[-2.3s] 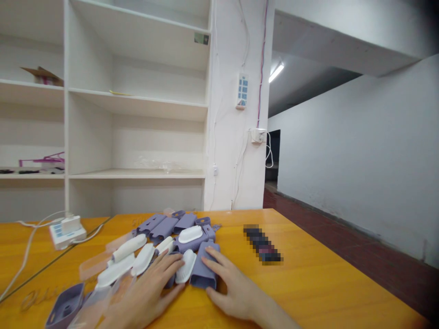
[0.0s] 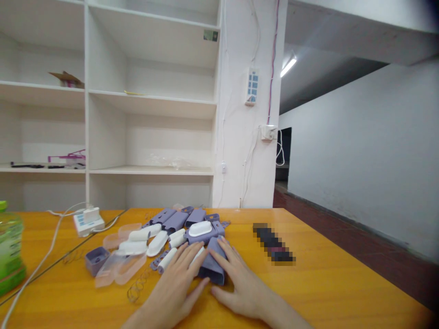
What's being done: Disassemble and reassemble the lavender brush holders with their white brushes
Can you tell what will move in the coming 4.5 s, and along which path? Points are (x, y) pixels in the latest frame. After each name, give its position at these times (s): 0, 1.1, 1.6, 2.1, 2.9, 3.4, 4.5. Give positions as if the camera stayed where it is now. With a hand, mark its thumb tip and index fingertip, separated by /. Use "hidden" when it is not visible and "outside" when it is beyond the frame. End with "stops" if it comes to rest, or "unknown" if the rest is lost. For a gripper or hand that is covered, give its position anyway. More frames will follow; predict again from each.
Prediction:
metal coil spring: (139, 285) (139, 285) (139, 285) (139, 285) (181, 279) (211, 274) (235, 252)
left hand: (202, 279)/(212, 251) (193, 275)/(197, 249) (194, 278)/(196, 245) (183, 270)/(194, 244) (152, 251)/(161, 239) (219, 295)/(215, 262) (183, 246)/(182, 235)
right hand: (218, 294)/(211, 249) (219, 288)/(214, 248) (218, 288)/(214, 249) (218, 288)/(214, 248) (214, 307)/(210, 249) (208, 270)/(204, 281) (213, 272)/(213, 275)

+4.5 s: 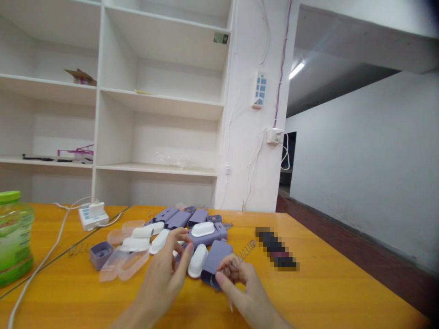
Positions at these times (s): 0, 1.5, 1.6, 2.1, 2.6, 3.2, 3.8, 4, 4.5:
metal coil spring: (241, 255) (246, 258) (244, 255) (247, 256) (249, 270) (256, 285) (262, 298) (243, 280) (234, 278)
lavender slotted plate: hidden (205, 282) (212, 289) (209, 280) (207, 282) (204, 278) (203, 280) (203, 279) (207, 273)
left hand: (188, 245)/(187, 235) (196, 270)/(210, 281) (200, 282)/(219, 294) (208, 276)/(216, 284) (211, 270)/(208, 264) (209, 261)/(203, 258) (210, 263)/(207, 266) (211, 265)/(210, 265) (211, 272)/(213, 256)
right hand: (218, 274)/(218, 277) (223, 261)/(220, 263) (224, 260)/(222, 267) (220, 260)/(218, 267) (215, 271)/(211, 274) (257, 260)/(262, 256) (238, 264)/(239, 269) (234, 258)/(233, 266) (208, 287)/(212, 295)

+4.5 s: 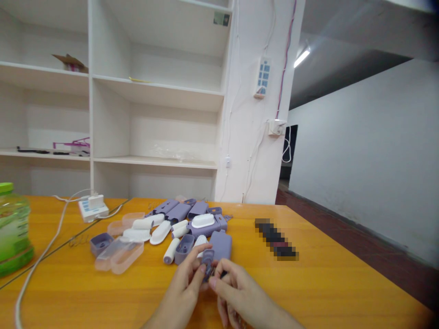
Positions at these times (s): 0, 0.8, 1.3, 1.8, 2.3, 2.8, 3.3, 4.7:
metal coil spring: (235, 268) (220, 265) (238, 294) (241, 278) (239, 285) (246, 287) (247, 295) (245, 299)
lavender slotted plate: (207, 263) (200, 263) (208, 268) (208, 268) (209, 265) (213, 267) (213, 267) (207, 274)
left hand: (211, 262)/(213, 246) (209, 255)/(209, 248) (209, 263)/(214, 254) (213, 260)/(219, 260) (213, 265)/(218, 260) (212, 268)/(216, 261) (212, 268)/(216, 260) (218, 277)/(224, 273)
right hand: (208, 276)/(213, 284) (221, 273)/(214, 257) (214, 286)/(208, 274) (212, 281)/(212, 270) (211, 288)/(210, 275) (212, 279)/(221, 279) (212, 277)/(219, 275) (218, 286)/(210, 272)

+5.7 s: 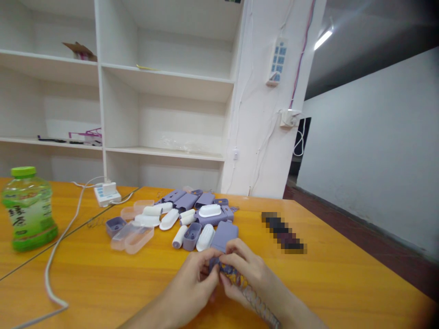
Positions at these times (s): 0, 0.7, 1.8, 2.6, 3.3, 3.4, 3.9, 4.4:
metal coil spring: (253, 299) (256, 298) (235, 305) (227, 306) (239, 290) (244, 286) (228, 257) (236, 239)
left hand: (224, 262)/(230, 264) (227, 264)/(231, 268) (218, 270)/(224, 272) (217, 270)/(224, 270) (214, 259)/(227, 260) (216, 261)/(227, 261) (217, 257)/(221, 247) (221, 253)/(220, 261)
right hand: (229, 274)/(219, 268) (231, 275)/(222, 265) (227, 282)/(216, 267) (227, 279)/(217, 263) (227, 276)/(217, 257) (227, 276)/(218, 258) (221, 277)/(218, 257) (226, 254)/(226, 250)

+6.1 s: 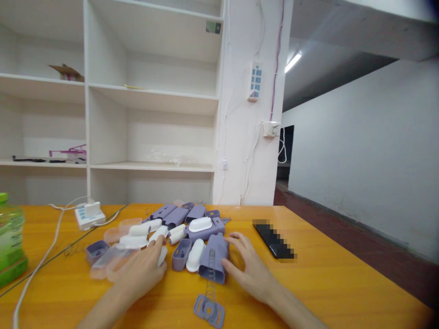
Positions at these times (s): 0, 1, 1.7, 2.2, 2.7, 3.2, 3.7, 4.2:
lavender holder sleeve: (213, 259) (226, 250) (223, 260) (231, 264) (230, 261) (236, 257) (224, 274) (221, 276)
white roller brush: (162, 256) (201, 268) (196, 266) (186, 254) outside (201, 266) (199, 264) (202, 274)
left hand: (159, 259)/(167, 244) (208, 266)/(203, 254) (200, 250)/(195, 249) (190, 239)/(184, 236) outside (208, 255)/(202, 249) (203, 250)/(199, 248) (207, 257)/(203, 260)
right hand: (225, 260)/(224, 241) (223, 260)/(225, 234) (222, 280)/(217, 240) (249, 246)/(241, 245) (235, 277)/(227, 248) (228, 274)/(234, 249) (216, 308)/(217, 262) (213, 310)/(213, 264)

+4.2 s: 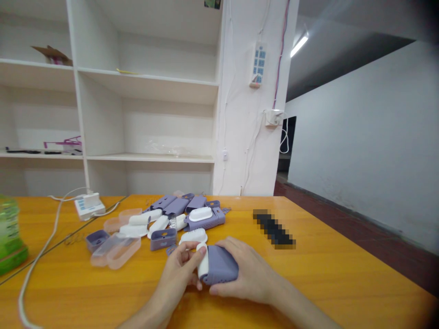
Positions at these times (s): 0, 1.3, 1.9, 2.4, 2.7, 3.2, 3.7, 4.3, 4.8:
lavender holder sleeve: (222, 264) (220, 267) (220, 269) (221, 270) (220, 270) (222, 273) (223, 258) (230, 244) (230, 247)
white roller brush: (202, 261) (202, 265) (204, 268) (204, 270) (204, 270) (206, 274) (207, 259) (216, 243) (216, 244)
left hand: (208, 245)/(203, 248) (209, 253)/(201, 254) (213, 258)/(201, 261) (211, 261)/(205, 262) (210, 262)/(202, 265) (209, 263)/(205, 248) (200, 240)/(210, 247) (155, 221)/(168, 231) (136, 231)/(128, 228)
right hand: (214, 295)/(213, 252) (211, 293)/(214, 252) (213, 294)/(214, 252) (213, 295)/(212, 251) (213, 297)/(211, 250) (215, 299)/(213, 255) (218, 280)/(215, 240) (225, 264)/(224, 228) (224, 264)/(223, 230)

